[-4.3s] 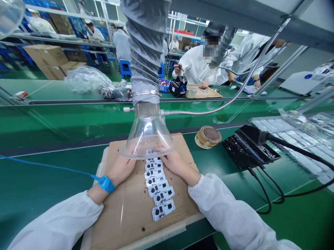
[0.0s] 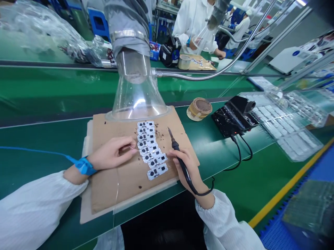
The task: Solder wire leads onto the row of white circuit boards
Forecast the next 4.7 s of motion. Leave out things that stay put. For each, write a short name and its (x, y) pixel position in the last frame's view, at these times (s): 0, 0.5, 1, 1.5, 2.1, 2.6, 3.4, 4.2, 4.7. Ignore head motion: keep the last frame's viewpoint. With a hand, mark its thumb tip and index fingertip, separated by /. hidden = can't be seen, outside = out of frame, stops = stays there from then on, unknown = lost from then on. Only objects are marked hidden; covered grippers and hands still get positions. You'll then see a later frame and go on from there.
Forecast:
black soldering iron: (178, 153) (173, 150) (175, 150) (177, 157) (194, 161) (199, 165) (196, 171) stops
thin red and white wire leads: (128, 147) (128, 149) (128, 150) (127, 150) (128, 153) (125, 154) stops
left hand: (136, 149)/(131, 153) (136, 149)/(131, 154) (137, 152)/(129, 156) (137, 151)/(124, 158) (137, 154)/(125, 161) (134, 155)/(121, 162) stops
right hand: (176, 158)/(168, 153) (173, 155)/(166, 148) (172, 155)/(168, 151) (166, 174)/(168, 159) (190, 163)/(194, 159) (201, 163)/(200, 166) (195, 169)/(194, 170) stops

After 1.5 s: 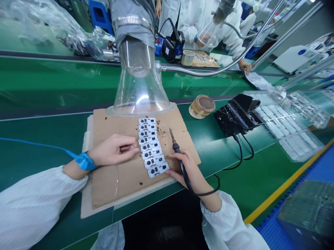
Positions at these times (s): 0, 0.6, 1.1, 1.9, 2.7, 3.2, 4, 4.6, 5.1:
black soldering iron: (178, 154) (196, 158) (201, 163) (198, 168) stops
thin red and white wire leads: (128, 147) (129, 149) (126, 151) (127, 151) (128, 152) (128, 152) (130, 153) stops
left hand: (138, 148)/(125, 154) (138, 151)/(126, 157) (135, 152)/(122, 158) (135, 151)/(124, 159) (137, 153)/(125, 160) (137, 152)/(124, 160) (138, 154)/(126, 161) stops
right hand: (167, 171)/(169, 157) (191, 161)/(196, 156) (202, 161)/(201, 164) (197, 167)/(195, 168) (196, 166)/(195, 167) stops

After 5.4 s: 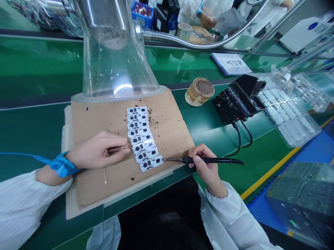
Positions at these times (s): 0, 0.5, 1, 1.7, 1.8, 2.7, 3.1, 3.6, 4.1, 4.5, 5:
left hand: (129, 147)/(116, 156) (130, 148)/(116, 156) (130, 148)/(117, 156) (130, 148)/(118, 156) (130, 148)/(118, 155) (131, 147)/(121, 155) stops

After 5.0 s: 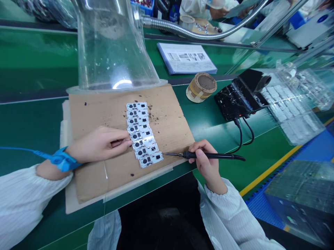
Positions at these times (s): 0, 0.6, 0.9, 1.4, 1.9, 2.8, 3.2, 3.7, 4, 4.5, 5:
black soldering iron: (194, 155) (195, 154) (194, 154) (194, 155) (194, 155) (197, 151) (198, 149) stops
right hand: (196, 149)/(192, 152) (197, 149)/(193, 152) (197, 148)/(193, 152) (195, 149)/(191, 152) (194, 148)/(191, 152) (202, 144)/(197, 147) (204, 143)/(199, 146) stops

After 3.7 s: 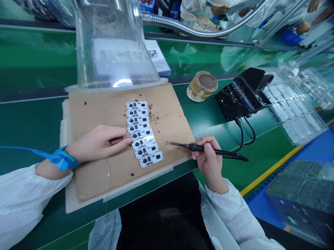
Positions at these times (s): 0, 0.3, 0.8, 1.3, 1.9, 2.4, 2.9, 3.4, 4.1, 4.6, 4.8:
black soldering iron: (199, 148) (198, 148) (198, 148) (199, 148) (202, 143) (201, 144) (196, 150) (191, 155) stops
left hand: (131, 140)/(125, 146) (132, 141)/(126, 146) (132, 141)/(125, 147) (132, 141)/(125, 147) (132, 141)/(125, 146) (129, 137)/(114, 145) (128, 138)/(116, 146) (128, 138)/(116, 146) (128, 138)/(117, 147) stops
right hand: (205, 142)/(200, 146) (205, 142)/(199, 145) (204, 142)/(198, 145) (206, 142)/(200, 144) (211, 141)/(202, 141) (209, 143)/(200, 142) (199, 148)/(195, 147) (190, 152)/(188, 151) stops

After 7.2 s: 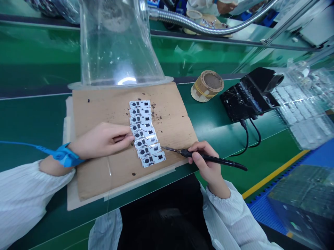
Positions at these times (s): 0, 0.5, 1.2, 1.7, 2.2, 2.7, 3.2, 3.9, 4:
black soldering iron: (192, 155) (192, 155) (192, 154) (192, 154) (200, 147) (201, 146) (206, 136) (201, 136) (202, 135)
right hand: (191, 153)/(189, 151) (190, 152)/(189, 151) (190, 152)/(189, 151) (190, 151)/(189, 150) (204, 145)/(200, 144) (204, 145)/(200, 143) (211, 135)/(205, 134) (205, 135)/(201, 133) (205, 135)/(201, 133)

